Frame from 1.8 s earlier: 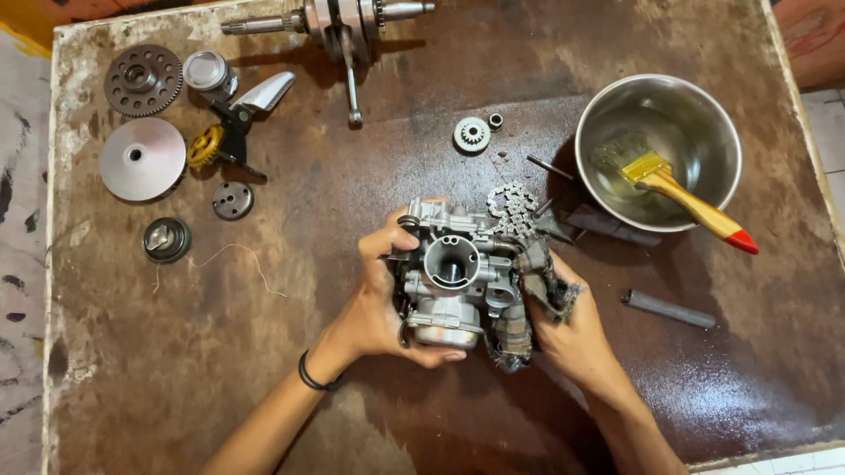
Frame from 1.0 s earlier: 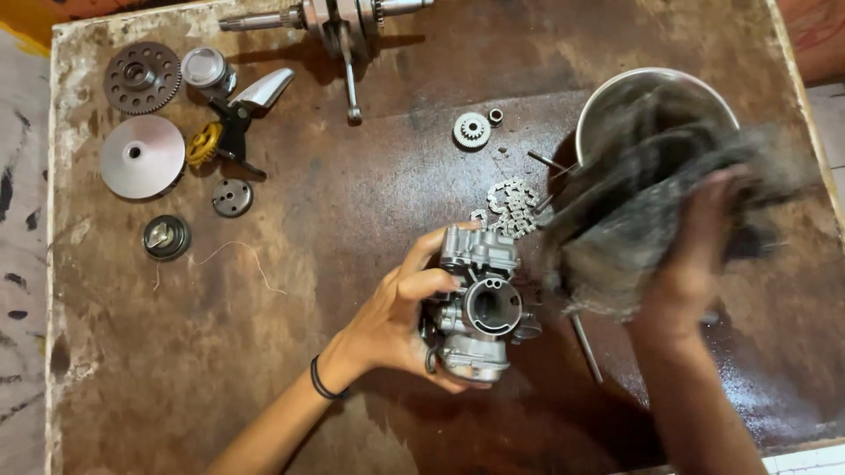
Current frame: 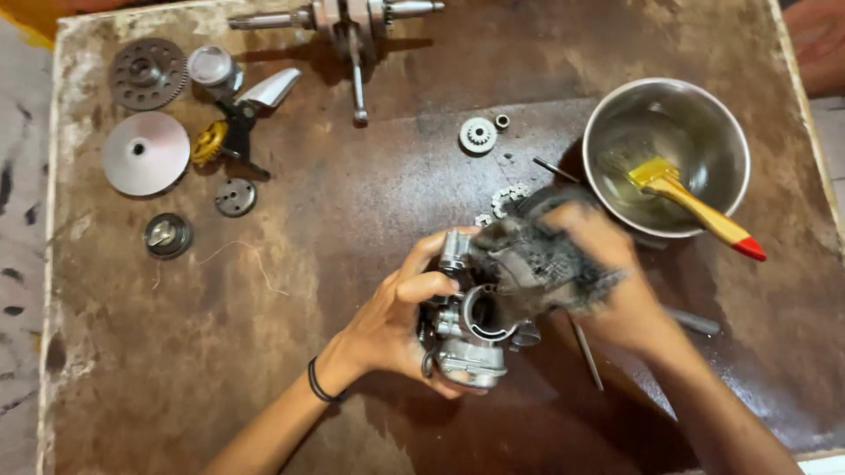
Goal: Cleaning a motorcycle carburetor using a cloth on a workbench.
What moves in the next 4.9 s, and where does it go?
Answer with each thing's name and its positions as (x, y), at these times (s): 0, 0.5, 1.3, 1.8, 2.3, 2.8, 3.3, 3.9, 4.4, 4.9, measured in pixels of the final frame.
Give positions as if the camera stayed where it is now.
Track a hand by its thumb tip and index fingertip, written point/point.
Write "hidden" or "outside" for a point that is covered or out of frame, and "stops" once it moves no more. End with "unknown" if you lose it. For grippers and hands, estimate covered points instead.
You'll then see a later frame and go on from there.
silver metal carburetor: (473, 311) (466, 303) (433, 266) (427, 262) (433, 267) (416, 275) (447, 292) (456, 297) (459, 316) (474, 311)
dirty gray cloth: (544, 253) (529, 247) (526, 246) (507, 273) (541, 273) (490, 252) (524, 285) (556, 301) (524, 341) (665, 383)
left hand: (457, 398)/(454, 282) (458, 391)/(425, 256) (447, 285)/(409, 215) (438, 289)/(429, 228) (445, 298)/(440, 236) (437, 299)/(428, 236) (461, 331)/(460, 263) (474, 334)/(479, 266) (462, 347)/(493, 287) (484, 364)/(482, 292)
right hand: (527, 268)/(541, 234) (518, 280)/(511, 232) (506, 253)/(515, 232) (483, 300)/(494, 246) (539, 299)/(548, 239) (489, 295)/(519, 206) (571, 344)/(518, 282) (577, 375)/(521, 293) (574, 424)/(508, 315) (633, 410)/(575, 329)

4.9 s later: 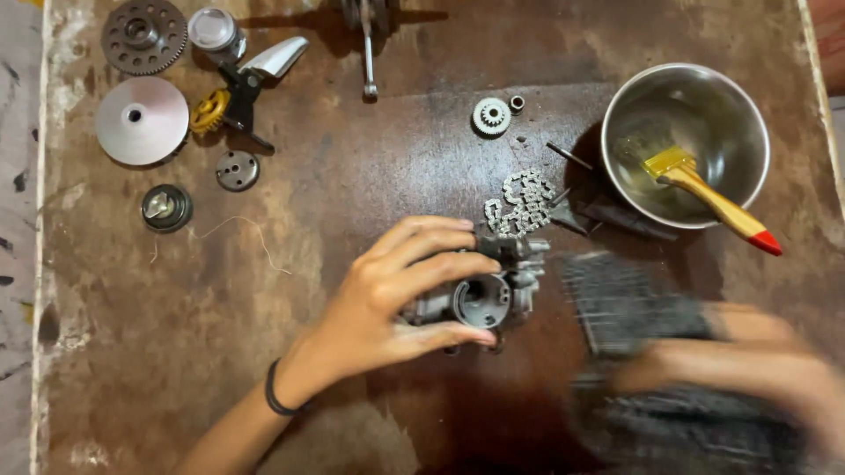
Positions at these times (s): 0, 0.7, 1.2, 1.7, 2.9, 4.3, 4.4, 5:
silver metal carburetor: (481, 290) (485, 285) (487, 283) (479, 289) (486, 290) (473, 294) (469, 287) (463, 277)
dirty gray cloth: (667, 369) (670, 402) (556, 420) (544, 387) (675, 323) (645, 317) (642, 317) (630, 279)
left hand: (488, 345)/(490, 271) (496, 337)/(490, 263) (524, 336)/(444, 222) (487, 339)/(444, 247) (493, 334)/(443, 256) (479, 348)/(425, 271) (480, 339)/(424, 265) (464, 316)/(424, 241)
right hand: (631, 395)/(578, 312) (629, 358)/(604, 304) (614, 420)/(583, 312) (536, 415)/(503, 299) (567, 409)/(584, 326) unknown

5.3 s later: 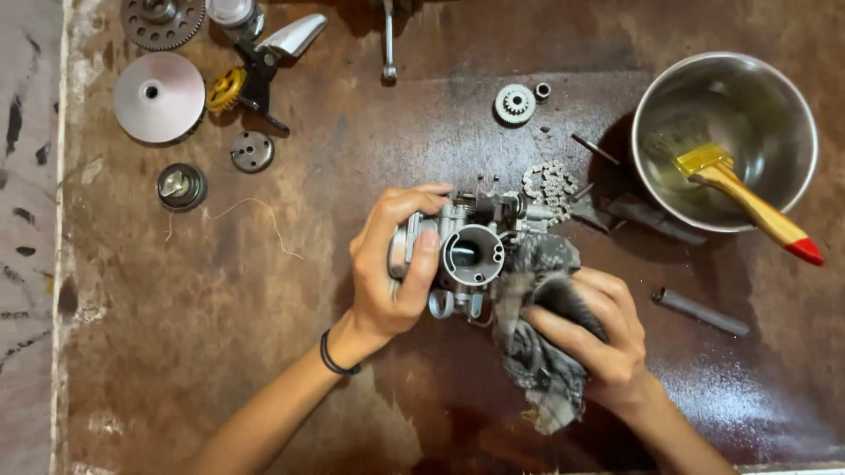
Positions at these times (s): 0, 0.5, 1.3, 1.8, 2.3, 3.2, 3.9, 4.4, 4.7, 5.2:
silver metal carburetor: (465, 251) (460, 235) (471, 293) (441, 264) (450, 244) (470, 220) (495, 192) (492, 184) (493, 185) (491, 176)
dirty gray cloth: (544, 327) (604, 293) (565, 217) (561, 248) (502, 327) (503, 310) (503, 310) (469, 291) (460, 293) (454, 292)
left hand: (429, 228)/(431, 202) (410, 207)/(418, 192) (420, 265)/(425, 250) (400, 222)/(405, 219) (420, 210)/(427, 207) (452, 164)/(454, 167) (468, 134)/(463, 142) (448, 121)/(445, 131) (451, 122)/(446, 128) (438, 123)/(439, 125)
right hand: (531, 331)/(536, 299) (543, 340)/(569, 281) (554, 216)/(545, 194) (573, 262)/(554, 246) (493, 303)/(513, 301) (503, 324)/(504, 323) (477, 307)/(476, 298) (486, 305)/(475, 286) (471, 297)/(464, 284) (462, 316)/(434, 295)

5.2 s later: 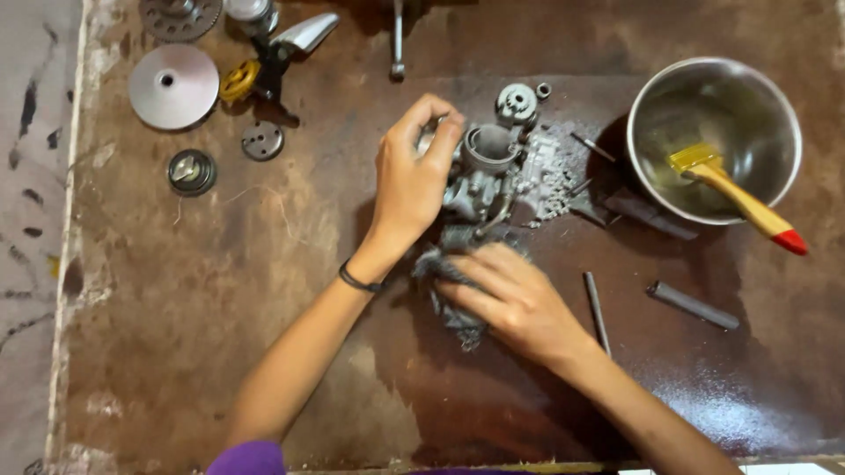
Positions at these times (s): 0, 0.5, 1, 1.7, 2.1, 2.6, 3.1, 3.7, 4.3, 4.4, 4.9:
silver metal carburetor: (496, 174) (490, 178) (482, 172) (459, 167) (423, 194) (425, 175) (472, 171) (444, 226) (458, 220) (456, 222) (472, 211)
dirty gray cloth: (459, 284) (452, 271) (487, 291) (489, 246) (485, 229) (580, 197) (627, 172) (576, 195) (485, 172) (485, 192) (510, 318)
left hand: (450, 125)/(450, 128) (448, 123)/(449, 128) (437, 121)/(438, 123) (402, 125)/(409, 137) (374, 153)/(381, 153) (378, 172)/(385, 143) (410, 125)/(445, 109) (379, 181)/(424, 163) (477, 209)/(466, 184) (471, 201)/(459, 184) (480, 182)/(470, 168)
right hand: (467, 308)/(441, 286) (456, 309)/(439, 289) (500, 325)/(476, 303) (453, 271)/(462, 243) (465, 271)/(465, 231) (506, 240)/(504, 205) (584, 165)/(552, 154) (530, 191)/(513, 184) (487, 216)/(493, 168) (493, 236)/(498, 195) (544, 348)/(526, 312)

